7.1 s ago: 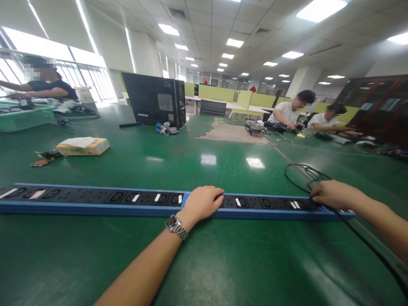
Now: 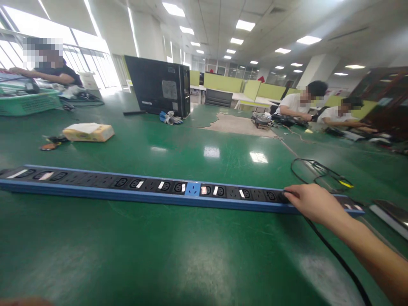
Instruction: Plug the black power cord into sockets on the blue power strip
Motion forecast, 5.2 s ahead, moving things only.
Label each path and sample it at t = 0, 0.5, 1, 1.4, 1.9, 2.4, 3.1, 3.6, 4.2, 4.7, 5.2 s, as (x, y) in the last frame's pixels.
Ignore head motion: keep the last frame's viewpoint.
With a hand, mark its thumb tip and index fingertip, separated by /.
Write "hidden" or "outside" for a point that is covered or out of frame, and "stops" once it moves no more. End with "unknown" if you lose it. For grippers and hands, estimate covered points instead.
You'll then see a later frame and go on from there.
black power cord plug: (285, 197) (284, 166) (237, 188) (238, 191) (236, 193) (236, 192) (234, 190) (235, 191) (232, 192) (234, 193) (252, 177)
right hand: (288, 193)/(286, 193) (287, 162)/(279, 162) (238, 182)/(236, 187) (237, 184)/(235, 187) (235, 184)/(234, 187) (237, 185)/(233, 187) (237, 182)/(227, 185) (238, 185)/(232, 182) (234, 189)/(227, 185) (244, 188)/(240, 181) (244, 191)/(240, 191)

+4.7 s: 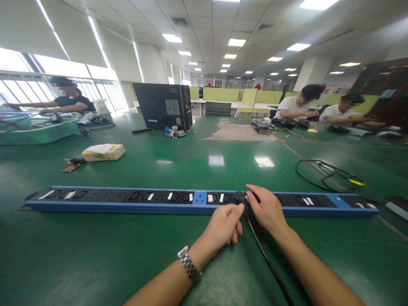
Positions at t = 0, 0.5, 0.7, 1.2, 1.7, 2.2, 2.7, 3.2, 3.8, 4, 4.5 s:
black power cord plug: (240, 198) (253, 181) (216, 172) (199, 196) (199, 196) (201, 197) (200, 196) (200, 195) (155, 193) (156, 193) (159, 190)
left hand: (245, 205)/(245, 220) (261, 189)/(263, 204) (220, 172)/(222, 189) (202, 190)/(197, 214) (204, 195)/(193, 211) (207, 199)/(205, 180) (204, 198)/(195, 204) (205, 195)/(194, 211) (155, 194)/(143, 211) (159, 193)/(147, 212) (159, 192)/(147, 207)
right hand: (250, 193)/(245, 186) (250, 195)/(246, 196) (249, 194)/(245, 191) (226, 212)/(224, 211) (237, 202)/(235, 196) (235, 204)/(233, 197) (236, 204)/(233, 199) (235, 203)/(234, 196) stops

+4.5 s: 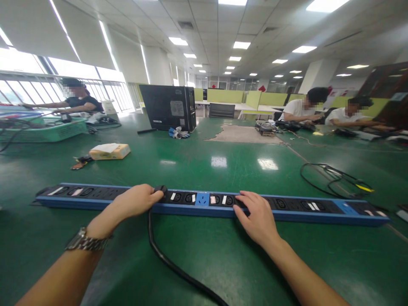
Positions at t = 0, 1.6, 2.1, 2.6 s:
black power cord plug: (161, 190) (109, 156) (89, 191) (97, 190)
left hand: (162, 192)/(149, 207) (111, 159)/(97, 159) (91, 190)/(85, 189) (102, 190)/(95, 190)

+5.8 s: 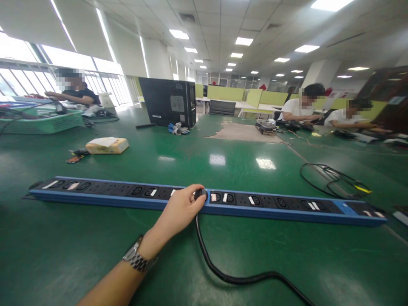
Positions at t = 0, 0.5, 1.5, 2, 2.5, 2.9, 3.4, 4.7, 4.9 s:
black power cord plug: (201, 195) (205, 192) (259, 192) (260, 190) (267, 190) (246, 197) (247, 197) (293, 200) (299, 201)
left hand: (206, 193)/(206, 190) (208, 192)/(208, 192) (293, 255)/(309, 210) unknown

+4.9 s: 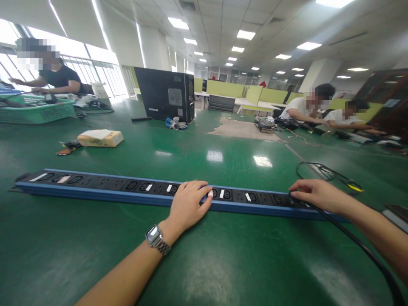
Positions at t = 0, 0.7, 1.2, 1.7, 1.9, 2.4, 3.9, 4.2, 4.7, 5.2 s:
black power cord plug: (294, 199) (293, 200) (343, 201) (340, 204) (340, 202) (332, 200) (329, 201) (331, 201) (307, 197) (293, 198)
right hand: (290, 194)/(289, 195) (290, 199)/(290, 198) (340, 197)/(336, 197) (338, 200)/(333, 199) (340, 201)/(334, 199) (332, 196)/(326, 195) (329, 197)/(327, 196) (331, 198)/(328, 197) (311, 193)/(307, 193) (293, 192)/(291, 194)

